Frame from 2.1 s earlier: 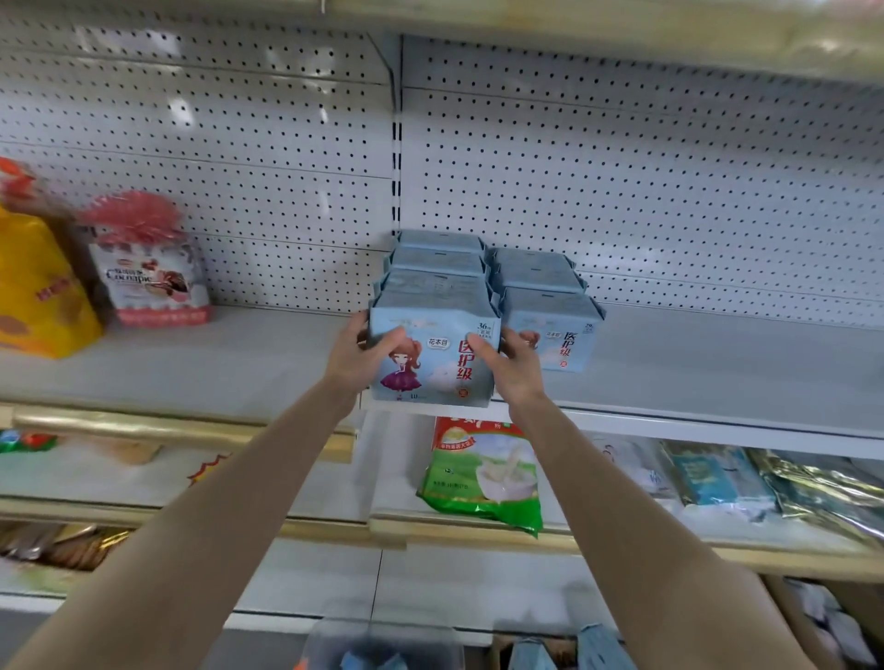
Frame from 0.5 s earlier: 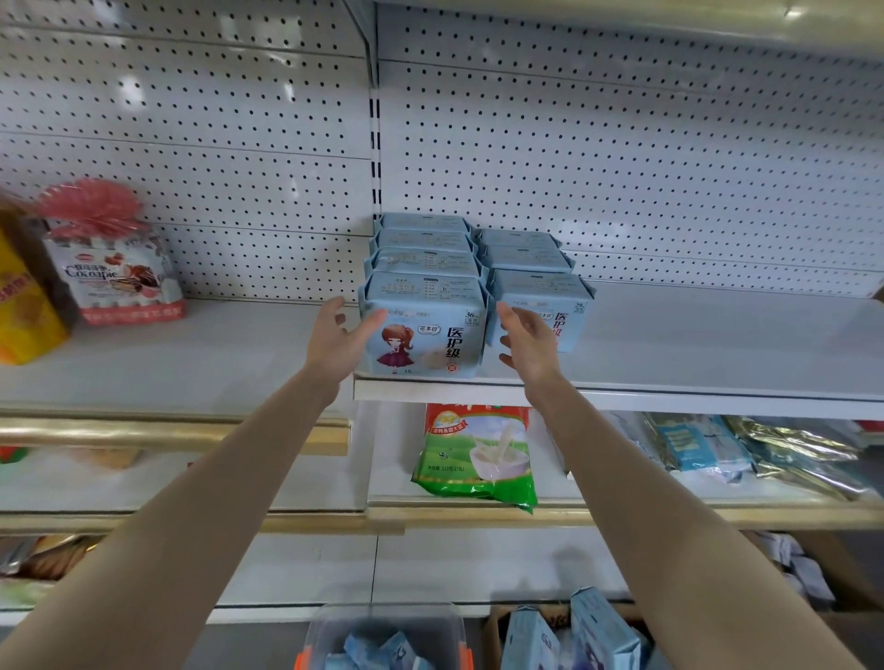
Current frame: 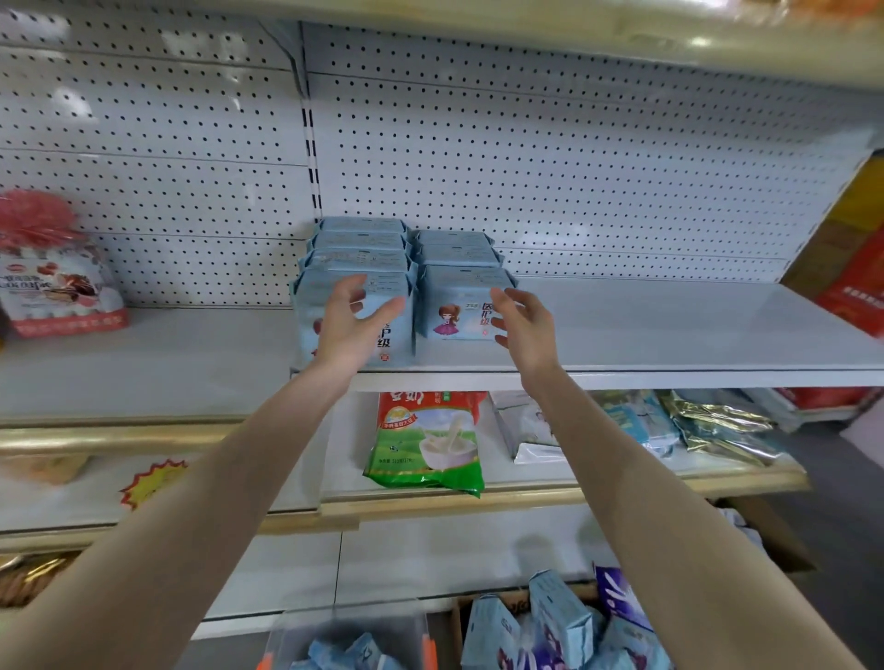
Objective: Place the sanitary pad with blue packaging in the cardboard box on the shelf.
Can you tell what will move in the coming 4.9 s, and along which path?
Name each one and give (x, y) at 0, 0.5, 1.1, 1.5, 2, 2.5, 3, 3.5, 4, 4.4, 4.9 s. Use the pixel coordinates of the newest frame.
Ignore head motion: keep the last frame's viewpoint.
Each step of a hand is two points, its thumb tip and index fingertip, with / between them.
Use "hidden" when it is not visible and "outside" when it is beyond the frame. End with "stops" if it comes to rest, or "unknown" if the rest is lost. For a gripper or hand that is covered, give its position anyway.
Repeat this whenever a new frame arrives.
large light-blue sanitary pad pack: (559, 615) (559, 615) (559, 615) (559, 615) (559, 615) (576, 607) (580, 628) (593, 650) (601, 666) outside (578, 650)
left hand: (399, 296)/(365, 274) (629, 355)/(580, 332) (651, 505)/(612, 494) (603, 583)/(580, 582) (582, 636)/(566, 641) (569, 619)/(575, 626) (601, 637)/(574, 635) outside/(574, 653) (589, 644)/(581, 658) (569, 647)/(570, 665) (522, 638)/(490, 638)
right hand: (492, 290)/(500, 293) (687, 339)/(678, 334) (687, 495)/(679, 493) (642, 573)/(642, 578) (618, 622)/(620, 628) (595, 617)/(590, 617) (611, 627)/(598, 635) (605, 632)/(601, 642) (603, 628)/(599, 639) (588, 634)/(587, 646) (584, 614)/(583, 622)

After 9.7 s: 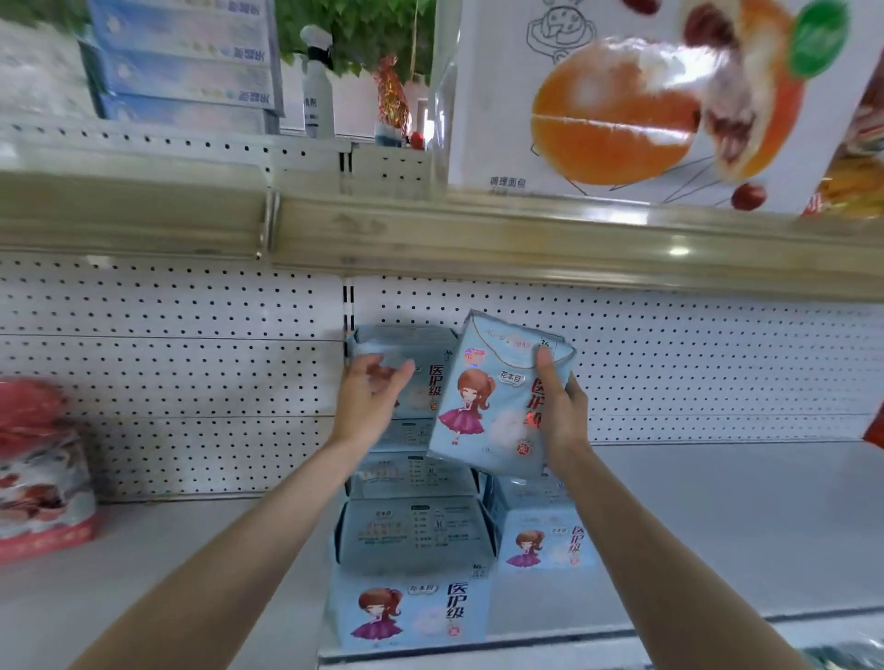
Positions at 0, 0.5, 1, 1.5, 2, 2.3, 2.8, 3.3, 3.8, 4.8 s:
large light-blue sanitary pad pack: (500, 397) (438, 404) (442, 441) (428, 425) (409, 412) (407, 411) (404, 407) (403, 397) (391, 420) hidden
left hand: (410, 360)/(393, 359) (416, 392)/(385, 404) (379, 387)/(365, 388) (393, 433)/(371, 390) (369, 386)/(378, 382) (368, 389)/(380, 389) (370, 383)/(363, 376) (364, 377)/(352, 360) (445, 405)/(427, 374) outside
right hand: (536, 352)/(522, 367) (523, 361)/(525, 377) (485, 393)/(472, 401) (470, 417)/(488, 389) (470, 385)/(469, 379) (468, 382)/(465, 380) (462, 383)/(466, 376) (468, 374)/(483, 369) (563, 401)/(563, 391) outside

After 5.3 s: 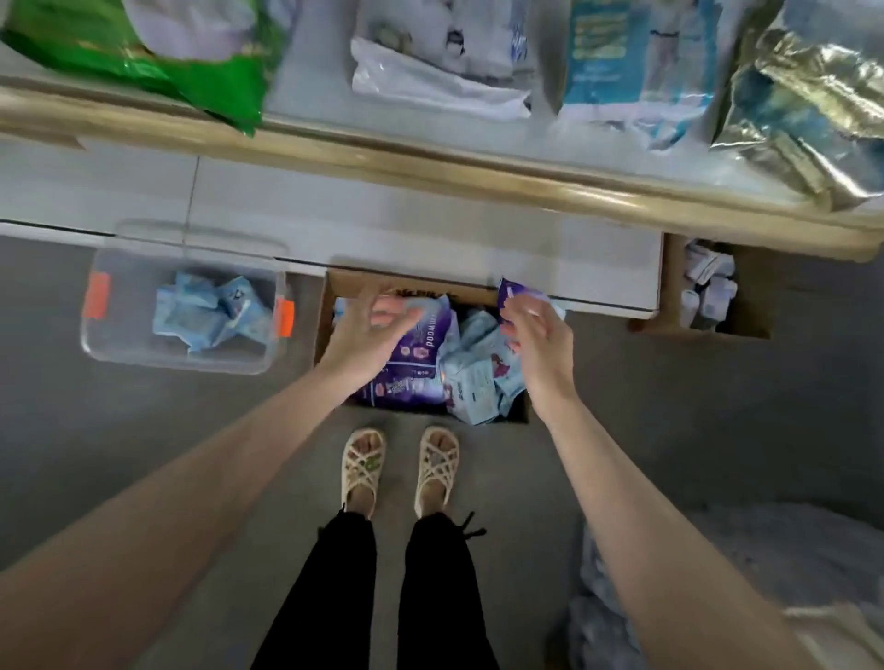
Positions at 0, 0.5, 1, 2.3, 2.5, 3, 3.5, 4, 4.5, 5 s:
small light-blue sanitary pad pack: (471, 388) (471, 388) (472, 397) (454, 373) (447, 371) (445, 378) (440, 361) (387, 268) hidden hidden
small light-blue sanitary pad pack: (506, 362) (506, 362) (506, 362) (506, 362) (505, 366) (499, 369) (499, 350) (509, 252) hidden hidden
left hand: (421, 309)/(403, 287) (447, 386)/(435, 380) (456, 394)/(450, 399) (465, 368)/(446, 363) (458, 364)/(434, 358) (456, 372)/(430, 365) (452, 346)/(429, 348) (410, 238)/(373, 252) unknown
right hand: (506, 305)/(507, 302) (498, 385)/(502, 387) (491, 399)/(489, 403) (500, 367)/(504, 379) (502, 372)/(538, 380) (492, 373)/(515, 386) (487, 368)/(510, 367) (503, 292)/(507, 276) (587, 8)/outside unknown

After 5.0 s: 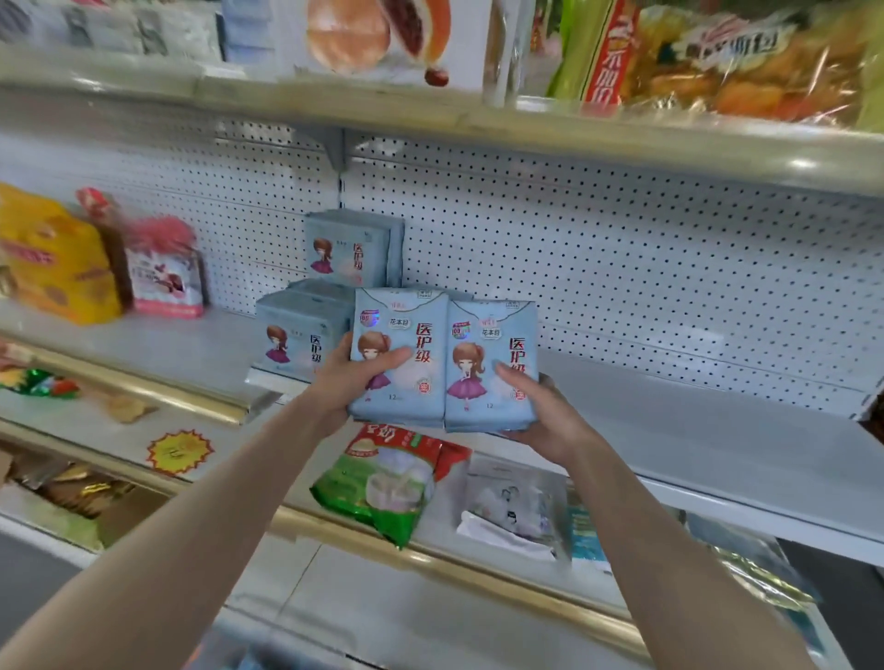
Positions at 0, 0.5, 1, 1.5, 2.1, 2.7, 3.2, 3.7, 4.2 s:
small light-blue sanitary pad pack: (399, 356) (327, 282) (310, 256) (333, 257) (349, 253) (341, 249) (355, 255) (370, 252) (383, 251)
small light-blue sanitary pad pack: (492, 365) (416, 305) (407, 272) (411, 268) (425, 260) (445, 253) (447, 258) (460, 266) (479, 280)
left hand: (414, 354)/(395, 345) (330, 288)/(333, 275) (304, 248)/(325, 245) (335, 253)/(331, 241) (348, 249)/(346, 241) (344, 244)/(338, 236) (357, 252)/(349, 244) (373, 249)/(366, 253) (378, 247)/(366, 245)
right hand: (492, 369)/(499, 369) (396, 315)/(421, 306) (444, 262)/(411, 268) (408, 265)/(413, 272) (446, 250)/(430, 265) (433, 253)/(453, 259) (432, 263)/(464, 259) (448, 265)/(484, 272) (464, 278)/(504, 286)

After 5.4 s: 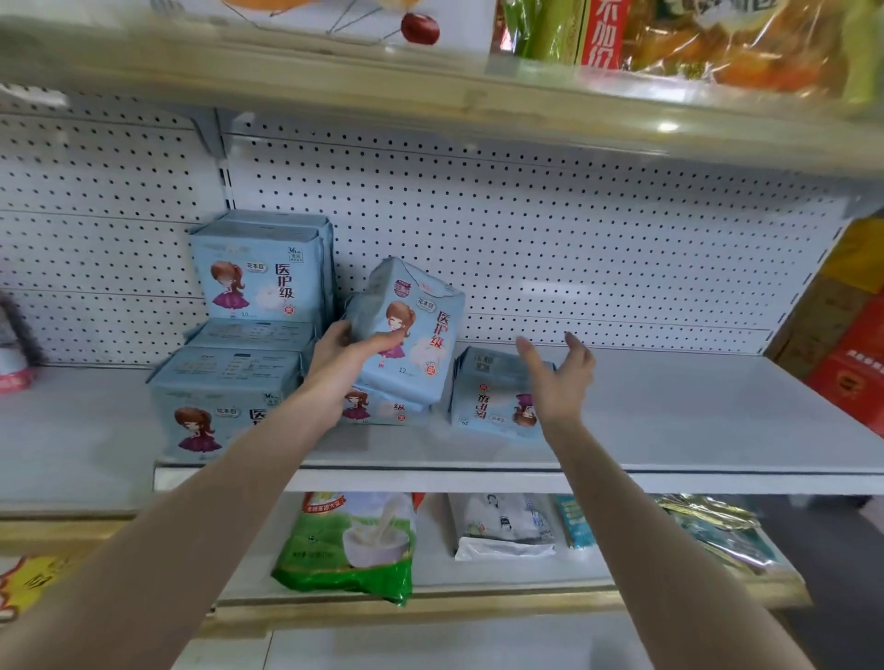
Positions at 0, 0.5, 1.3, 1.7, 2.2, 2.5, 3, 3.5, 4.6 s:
small light-blue sanitary pad pack: (405, 332) (427, 334) (415, 315) (411, 297) (401, 278) (395, 278) (382, 275) stops
small light-blue sanitary pad pack: (500, 394) (500, 394) (500, 394) (500, 394) (500, 394) (500, 394) (500, 394) (506, 391) (480, 309)
left hand: (408, 333)/(381, 323) (412, 391)/(408, 303) (392, 328)/(352, 297) (386, 295)/(371, 275) (374, 265)/(366, 258) (372, 266)/(358, 256) (394, 277)/(378, 262) (491, 364)/(469, 351) (488, 332)/(452, 295)
right hand: (517, 338)/(560, 333) (476, 275)/(443, 325) (453, 316)/(460, 307) (450, 291)/(456, 280) (431, 267)/(442, 269) (424, 265)/(434, 266) (448, 267)/(457, 267) (540, 362)/(563, 357) (533, 310)/(502, 324)

